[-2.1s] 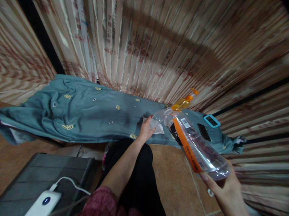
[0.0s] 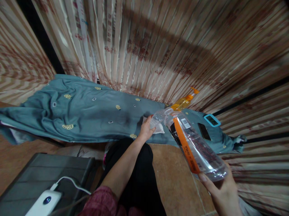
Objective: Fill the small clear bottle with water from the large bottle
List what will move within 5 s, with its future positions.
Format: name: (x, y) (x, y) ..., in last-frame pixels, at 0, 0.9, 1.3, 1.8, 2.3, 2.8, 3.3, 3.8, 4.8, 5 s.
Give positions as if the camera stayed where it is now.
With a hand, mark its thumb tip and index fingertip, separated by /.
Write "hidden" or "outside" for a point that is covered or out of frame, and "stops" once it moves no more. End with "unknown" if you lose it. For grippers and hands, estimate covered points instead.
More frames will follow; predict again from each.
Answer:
right hand: (198, 170)/(210, 157) (201, 168)/(213, 159) (202, 164)/(211, 156) (202, 168)/(212, 158) (203, 166)/(211, 157) (199, 168)/(212, 158) (200, 168)/(216, 153) (199, 168)/(224, 151) (198, 170)/(219, 154) (198, 169)/(217, 154)

